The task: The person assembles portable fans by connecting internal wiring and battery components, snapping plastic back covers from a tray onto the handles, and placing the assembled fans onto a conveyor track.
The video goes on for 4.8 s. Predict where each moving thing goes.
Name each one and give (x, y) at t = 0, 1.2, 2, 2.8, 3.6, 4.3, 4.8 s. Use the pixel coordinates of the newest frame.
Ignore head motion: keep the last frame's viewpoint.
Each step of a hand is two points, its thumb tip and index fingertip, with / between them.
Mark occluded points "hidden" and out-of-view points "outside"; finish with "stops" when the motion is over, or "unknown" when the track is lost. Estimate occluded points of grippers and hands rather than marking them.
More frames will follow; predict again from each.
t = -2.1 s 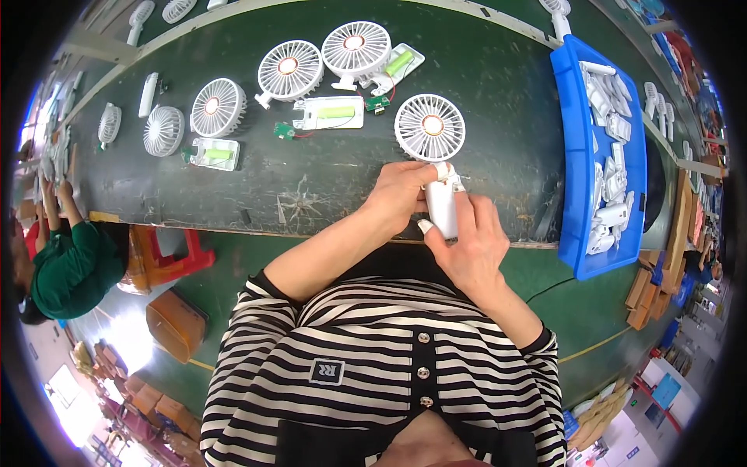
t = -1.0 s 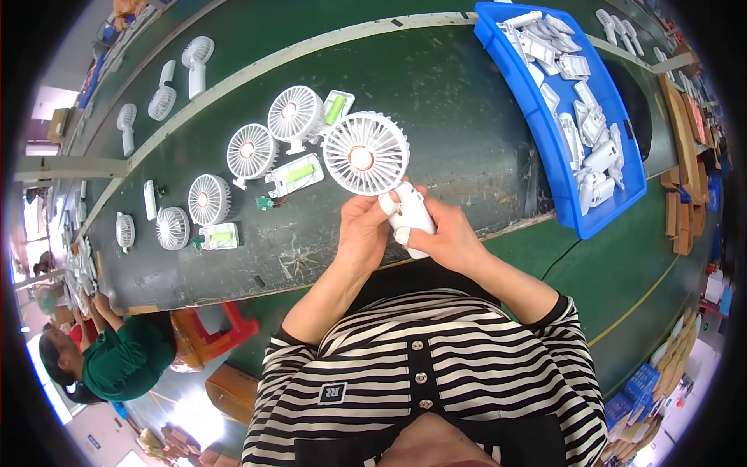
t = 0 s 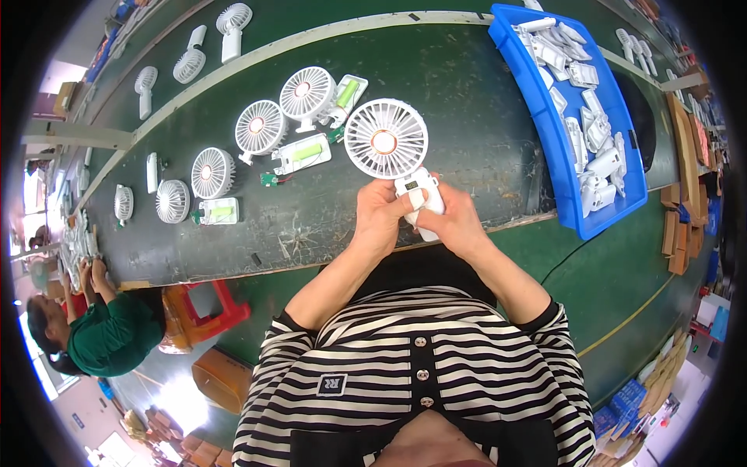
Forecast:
white handheld fan: (397, 161) (353, 137) (392, 126) outside stops
white fan with wired battery handle: hidden outside outside outside (454, 3) (542, 138) (545, 127)
left hand: (422, 191)/(423, 171) (397, 165)/(399, 153) (416, 151)/(420, 139) (280, 148)/(283, 137) (376, 171)/(372, 147) (453, 98)/(475, 86) (429, 150)/(455, 122)
right hand: (416, 212)/(416, 198) (390, 192)/(399, 179) (416, 177)/(409, 163) outside (464, 16)/outside (563, 142)/(585, 121) (562, 121)/(578, 106)

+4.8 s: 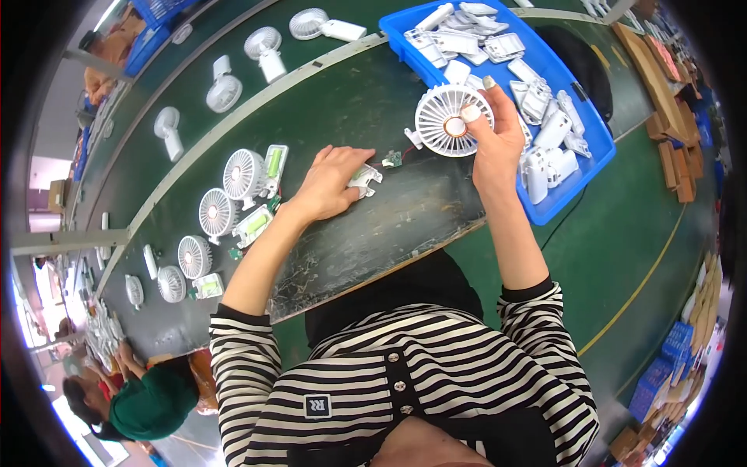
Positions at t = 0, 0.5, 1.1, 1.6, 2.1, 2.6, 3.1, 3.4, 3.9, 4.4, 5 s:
white fan with wired battery handle: (441, 128) (373, 152) (307, 183) (278, 176) (287, 170) (293, 174) (329, 155) (330, 157) (337, 187) (314, 199) (295, 192)
left hand: (356, 188)/(370, 153) (349, 230)/(360, 219) (315, 197)/(323, 197) (294, 183)/(302, 180) (305, 181)/(311, 185) (303, 184)/(310, 187) (345, 226)/(319, 196) (357, 227)/(340, 204) (340, 213)/(350, 205) (341, 231)/(341, 209) (309, 200)/(326, 205)
right hand: (466, 111)/(485, 85) (408, 106)/(411, 88) (320, 137)/(327, 117) (312, 190)/(313, 175) (322, 189)/(320, 183) (329, 175)/(325, 173) (363, 144)/(343, 150) (366, 142)/(346, 145) (381, 172)/(359, 176) (337, 194)/(336, 182) (358, 206)/(351, 181)

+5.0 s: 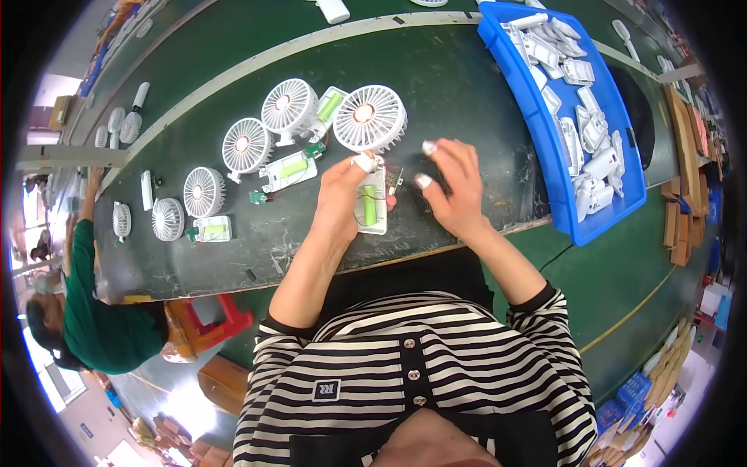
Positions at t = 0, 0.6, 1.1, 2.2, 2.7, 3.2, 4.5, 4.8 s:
white fan with wired battery handle: (370, 142) (399, 158) (392, 154) (391, 159) (391, 160) (393, 159) (402, 163) (401, 165)
left hand: (370, 156)/(384, 166) (393, 174)/(405, 179) (383, 168)/(396, 170) (378, 166)/(397, 164) (379, 166)/(399, 168) (392, 177)/(405, 179) (382, 189)/(403, 186) (393, 195)/(407, 188)
right hand: (423, 176)/(425, 149) (423, 204)/(420, 199) (419, 201)/(413, 197) (420, 182)/(415, 175) (424, 187)/(414, 179) (421, 193)/(413, 186) (426, 189)/(422, 182) (425, 192)/(422, 186)

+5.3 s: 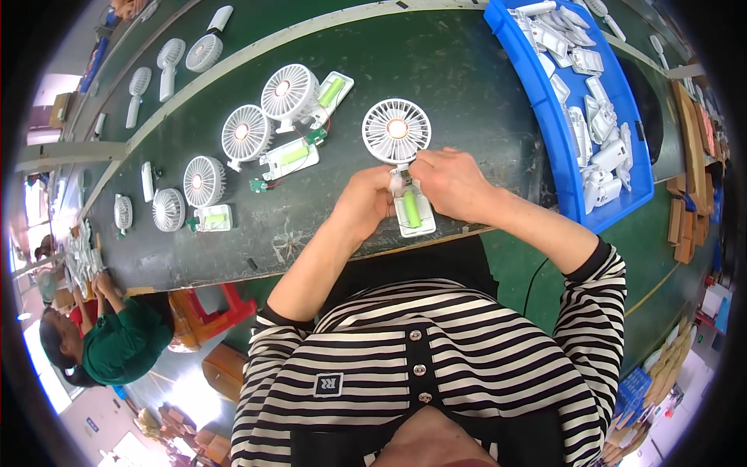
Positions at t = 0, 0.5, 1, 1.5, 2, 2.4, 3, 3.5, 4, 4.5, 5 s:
white fan with wired battery handle: (400, 154) (397, 155) (365, 134) (356, 134) (383, 142) (381, 149) (381, 148) (381, 145) (393, 150) (400, 157) (419, 175)
white plastic handle cover: hidden hidden hidden hidden hidden hidden (498, 109) (399, 168) (379, 256) (387, 263) (402, 284)
left hand: (401, 182)/(412, 175) (404, 173)/(412, 173) (385, 152)/(394, 145) (378, 154)/(383, 141) (392, 159)/(400, 155) (390, 168)/(399, 166) (392, 165)/(401, 162) (393, 175)/(403, 168) (399, 173)/(407, 174) (407, 179)/(415, 181) (421, 201)/(427, 201)
right hand: (426, 185)/(423, 177) (425, 181)/(420, 176) (411, 193)/(411, 184) (419, 180)/(428, 156) (436, 191)/(441, 157) (588, 107)/(600, 114) (534, 126)/(526, 78) (415, 196)/(411, 150) (416, 258)/(384, 237) (427, 269)/(389, 241) (442, 279)/(410, 266)

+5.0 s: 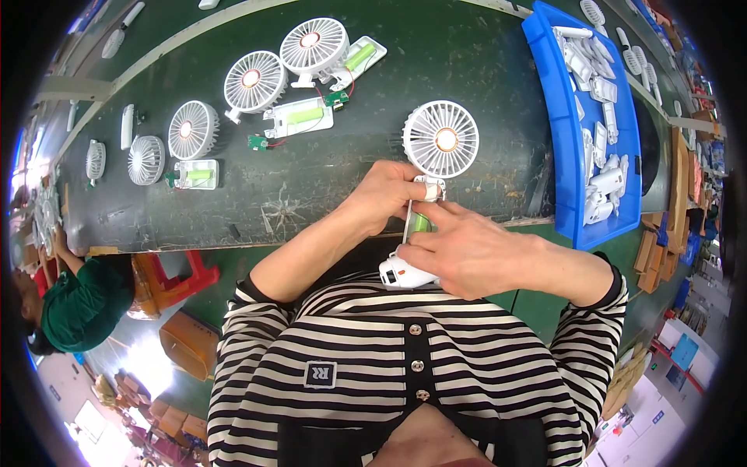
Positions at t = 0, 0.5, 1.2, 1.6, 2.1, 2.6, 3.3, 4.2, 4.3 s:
white fan with wired battery handle: (435, 161) (417, 147) (419, 147) (421, 147) (421, 148) (420, 148) (407, 143) (413, 140) (413, 141)
white plastic handle cover: (405, 272) (407, 258) (442, 199) (441, 200) (431, 196) (430, 200) (422, 199) (427, 189) (426, 190)
left hand: (434, 188)/(438, 190) (424, 172)/(429, 174) (417, 156)/(428, 166) (404, 139)/(429, 158) (404, 140)/(429, 158) (426, 158)/(435, 167) (426, 161)/(432, 158) (442, 179)/(446, 153) (442, 180)/(446, 152)
right hand: (447, 271)/(417, 254) (449, 255)/(411, 237) (440, 223)/(461, 179) (438, 223)/(455, 182) (429, 219)/(446, 178) (429, 218)/(445, 178) (429, 209)/(440, 190) (420, 200)/(426, 180) (421, 200)/(426, 179)

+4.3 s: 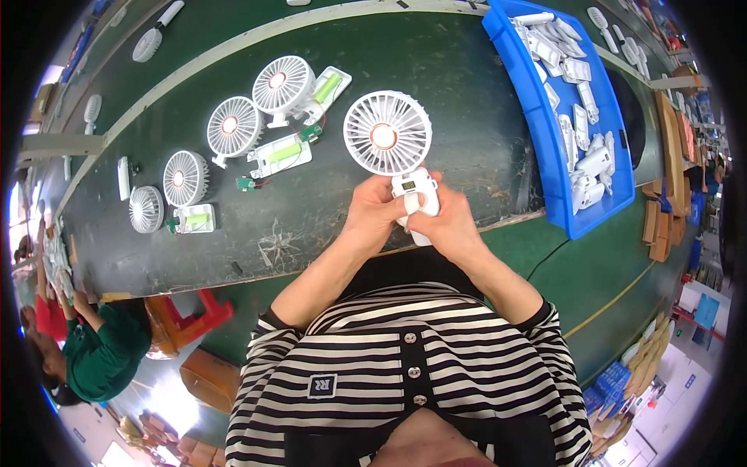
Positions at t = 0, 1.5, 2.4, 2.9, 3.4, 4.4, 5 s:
white fan with wired battery handle: (396, 158) outside outside outside outside outside hidden
white plastic handle cover: (418, 202) hidden outside outside outside outside hidden
white fan with wired battery handle: (293, 89) (293, 89) (278, 94) (430, 87) (468, 81) (400, 145) (395, 148)
left hand: (419, 195)/(422, 166) (431, 180)/(432, 171) (418, 183)/(421, 173) (373, 184)/(377, 168) (381, 134)/(409, 103) (389, 183)/(395, 169) (387, 179)/(395, 169)
right hand: (405, 216)/(408, 195) outside (289, 99)/(303, 52) (461, 88)/(448, 78) (488, 99)/(475, 75) (435, 149)/(414, 134) (419, 155)/(412, 110)

